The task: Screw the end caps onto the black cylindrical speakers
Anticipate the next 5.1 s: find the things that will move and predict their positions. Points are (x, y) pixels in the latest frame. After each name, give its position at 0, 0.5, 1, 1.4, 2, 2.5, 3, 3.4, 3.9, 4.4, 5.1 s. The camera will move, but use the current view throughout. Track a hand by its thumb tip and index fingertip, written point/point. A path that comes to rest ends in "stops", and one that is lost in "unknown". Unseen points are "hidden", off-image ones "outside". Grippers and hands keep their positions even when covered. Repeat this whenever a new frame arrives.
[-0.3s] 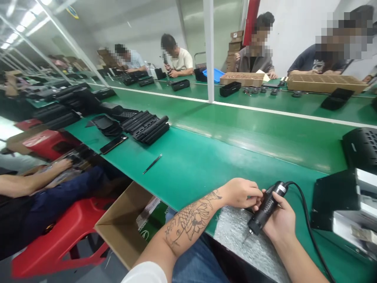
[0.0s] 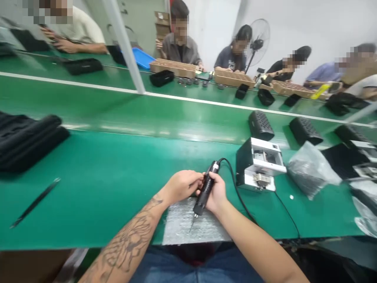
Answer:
black corded electric screwdriver: (206, 189) (205, 189) (206, 188) (207, 188) (209, 187) (210, 187) (211, 187) (211, 187) (220, 200) outside outside

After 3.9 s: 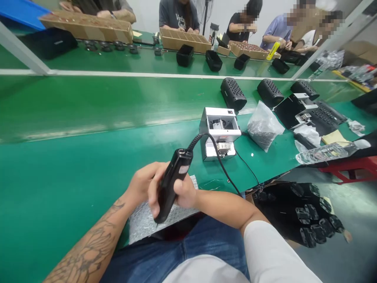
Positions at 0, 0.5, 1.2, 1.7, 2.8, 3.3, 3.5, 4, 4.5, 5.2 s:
black corded electric screwdriver: (172, 185) outside outside outside (216, 266) (211, 222) (169, 193) (161, 181) (158, 182) (162, 179)
right hand: (176, 175)/(170, 166) outside outside outside outside/(186, 274) (202, 250)/(185, 222) (162, 177)/(145, 188) (149, 162)/(142, 174) (147, 166)/(143, 170) (146, 166)/(151, 165)

